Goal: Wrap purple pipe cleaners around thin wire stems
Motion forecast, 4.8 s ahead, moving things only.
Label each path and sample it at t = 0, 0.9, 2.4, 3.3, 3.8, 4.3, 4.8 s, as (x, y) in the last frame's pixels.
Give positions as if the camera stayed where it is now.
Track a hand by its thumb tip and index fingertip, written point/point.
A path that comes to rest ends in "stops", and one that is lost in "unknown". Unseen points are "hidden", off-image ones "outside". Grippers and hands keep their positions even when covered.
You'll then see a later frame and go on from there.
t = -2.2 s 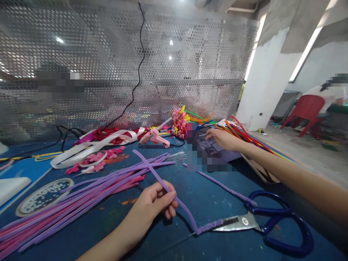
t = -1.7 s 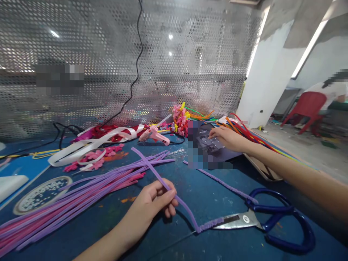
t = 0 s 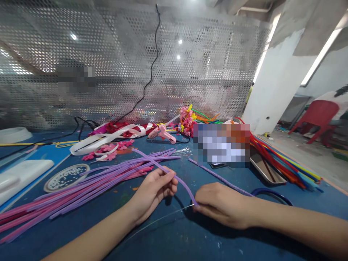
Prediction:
purple pipe cleaner on thin wire stem: (178, 180) (177, 205) (161, 188) (186, 148) (178, 167) (181, 170) (176, 161)
left hand: (177, 173)/(173, 177) (186, 209)/(192, 211) (179, 189)/(177, 194) (146, 157)/(146, 157) (189, 173)/(190, 167) (193, 159)/(198, 159) (198, 163)/(194, 161)
right hand: (195, 211)/(203, 217) (201, 188)/(202, 194) (203, 216)/(201, 217) (215, 151)/(213, 160) (193, 173)/(195, 186) (200, 158)/(205, 162) (200, 165)/(206, 165)

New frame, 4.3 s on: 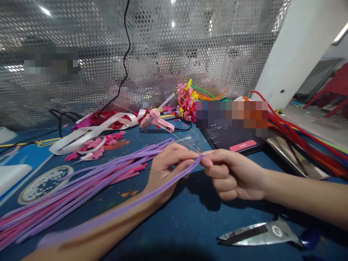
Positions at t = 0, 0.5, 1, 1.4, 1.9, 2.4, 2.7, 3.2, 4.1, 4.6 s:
purple pipe cleaner on thin wire stem: (174, 181) (168, 163) (177, 159) (188, 147) (186, 141) (194, 143) (181, 149) (173, 175) (209, 179) (196, 151)
left hand: (194, 161)/(201, 161) (201, 165)/(196, 161) (200, 166)/(200, 165) (201, 161)/(181, 159) (201, 165)/(210, 163) (205, 165)/(199, 151) (210, 182)/(206, 171) (205, 184)/(199, 183) (203, 163)/(208, 156) (198, 160)/(190, 172)
right hand: (204, 159)/(214, 165) (205, 165)/(214, 167) (201, 169)/(207, 174) (203, 167)/(210, 177) (200, 172)/(203, 179) (207, 170)/(224, 173) (206, 183)/(229, 185) (203, 185)/(215, 201) (203, 157)/(207, 169) (200, 172)/(204, 186)

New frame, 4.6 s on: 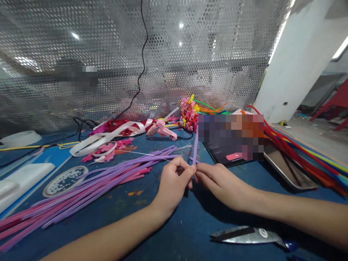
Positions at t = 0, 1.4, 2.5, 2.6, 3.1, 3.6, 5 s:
purple pipe cleaner on thin wire stem: (195, 156) (180, 178) (177, 160) (175, 159) (178, 169) (177, 179) (192, 155)
left hand: (196, 164)/(189, 173) (196, 163)/(198, 160) (197, 177)/(187, 171) (198, 170)/(187, 167) (199, 172)/(198, 159) (196, 164)/(186, 162) (190, 161)/(185, 161)
right hand: (197, 174)/(200, 186) (199, 160)/(203, 168) (194, 179)/(203, 186) (195, 174)/(201, 184) (201, 159)/(203, 171) (197, 166)/(203, 172) unknown

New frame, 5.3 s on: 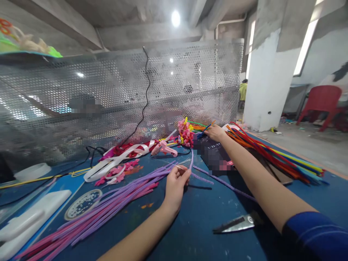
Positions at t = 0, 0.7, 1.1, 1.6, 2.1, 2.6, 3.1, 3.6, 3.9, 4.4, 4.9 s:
purple pipe cleaner on thin wire stem: (191, 165) (189, 160) (183, 169) (191, 168) (189, 168) (187, 168) (188, 175) (177, 179) (175, 182) (209, 180) (212, 170)
left hand: (192, 171)/(187, 171) (194, 171)/(186, 174) (196, 173)/(192, 169) (197, 177)/(191, 166) (221, 217)/(235, 225) (196, 175)/(196, 171) (194, 172)/(189, 178) (196, 177)/(185, 170) (194, 174)/(185, 173) (199, 178)/(187, 173) (196, 176)/(184, 167)

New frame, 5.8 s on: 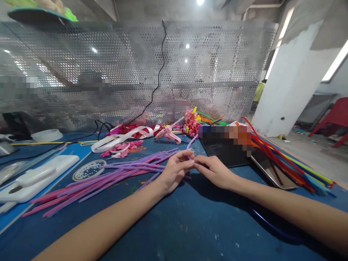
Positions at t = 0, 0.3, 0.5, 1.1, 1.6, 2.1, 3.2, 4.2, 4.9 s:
purple pipe cleaner on thin wire stem: (189, 146) (186, 144) (187, 150) (184, 146) (194, 160) (182, 161) (190, 161) (191, 170) (192, 172)
left hand: (194, 163)/(192, 155) (195, 151)/(188, 147) (195, 154)/(195, 158) (192, 160)/(192, 162) (194, 165)/(192, 168) (185, 164)/(185, 165) (188, 159)/(189, 162) (187, 167)/(190, 173) (186, 172)/(194, 170)
right hand: (194, 165)/(194, 172) (200, 151)/(198, 158) (200, 150)/(198, 156) (200, 169)/(200, 177) (208, 154)/(203, 158) (203, 168)/(199, 173) (207, 178)/(202, 177) (212, 179)/(208, 182) (208, 181)/(200, 186)

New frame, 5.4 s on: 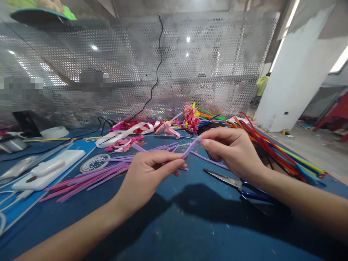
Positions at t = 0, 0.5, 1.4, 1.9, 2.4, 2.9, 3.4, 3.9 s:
purple pipe cleaner on thin wire stem: (186, 153) (178, 156) (178, 155) (188, 158) (186, 147) (191, 137) (197, 133) (197, 132)
left hand: (182, 162)/(188, 166) (170, 153)/(175, 155) (170, 162)/(178, 154) (186, 174)/(188, 172) (179, 144)/(180, 156) (186, 129)/(188, 130) (189, 141)/(194, 139) (187, 139)/(188, 146)
right hand: (201, 144)/(198, 142) (198, 167)/(191, 167) (198, 161)/(192, 164) (201, 143)/(197, 147) (203, 152)/(197, 156) (203, 152)/(195, 154) (206, 129)/(201, 131) (209, 130)/(206, 136)

